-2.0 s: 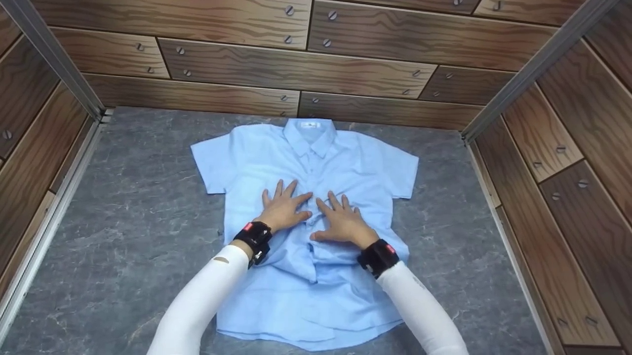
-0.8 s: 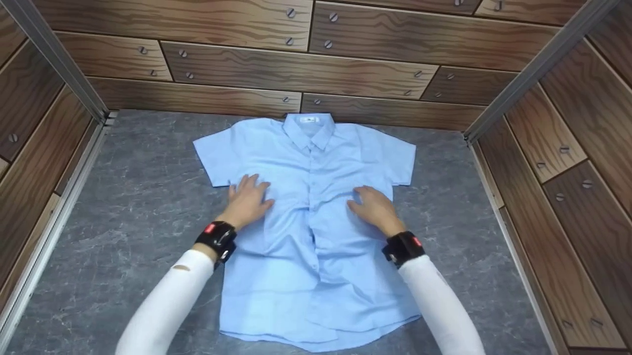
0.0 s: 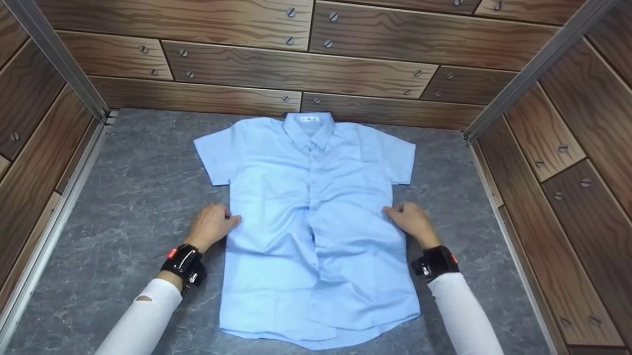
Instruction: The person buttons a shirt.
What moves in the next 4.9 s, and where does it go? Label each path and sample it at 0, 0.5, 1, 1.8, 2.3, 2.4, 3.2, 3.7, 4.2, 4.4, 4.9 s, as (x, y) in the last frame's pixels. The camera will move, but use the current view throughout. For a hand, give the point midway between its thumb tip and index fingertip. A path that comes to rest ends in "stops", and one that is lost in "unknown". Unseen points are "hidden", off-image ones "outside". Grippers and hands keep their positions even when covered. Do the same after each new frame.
light blue short-sleeved shirt: (313, 221) (313, 215) (316, 206) (316, 185) (314, 182) (314, 185) (310, 185) (313, 187) (313, 187) (313, 188) (313, 194)
left hand: (246, 221) (244, 202) (244, 194) (246, 165) (245, 164) (245, 168) (245, 169) (250, 169) (293, 221) (303, 230) (302, 241)
right hand: (397, 217) (404, 202) (407, 195) (411, 170) (411, 170) (409, 175) (401, 169) (387, 169) (346, 223) (334, 239) (340, 248)

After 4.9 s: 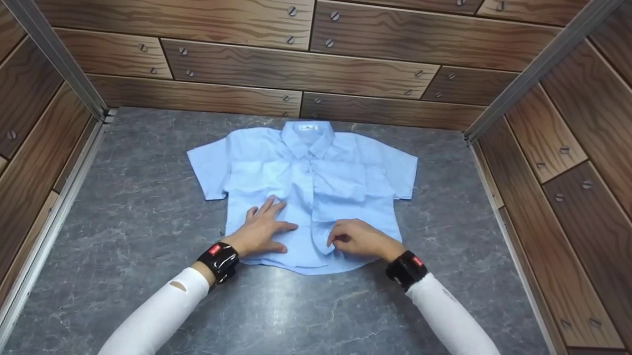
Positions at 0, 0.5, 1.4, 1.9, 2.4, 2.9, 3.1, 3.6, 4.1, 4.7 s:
light blue short-sleeved shirt: (313, 194) (312, 203) (315, 214) (314, 217) stops

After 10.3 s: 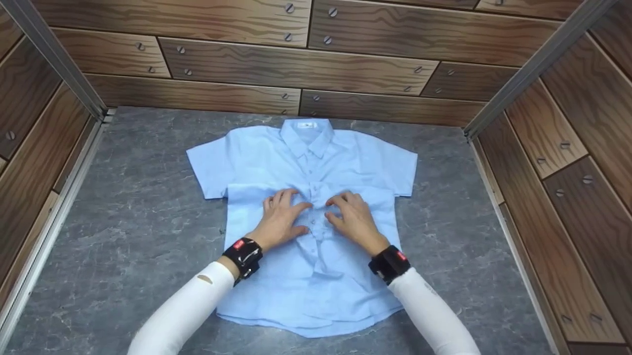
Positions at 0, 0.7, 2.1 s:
left hand: (319, 222) (302, 246) (279, 191)
right hand: (335, 215) (337, 239) unknown

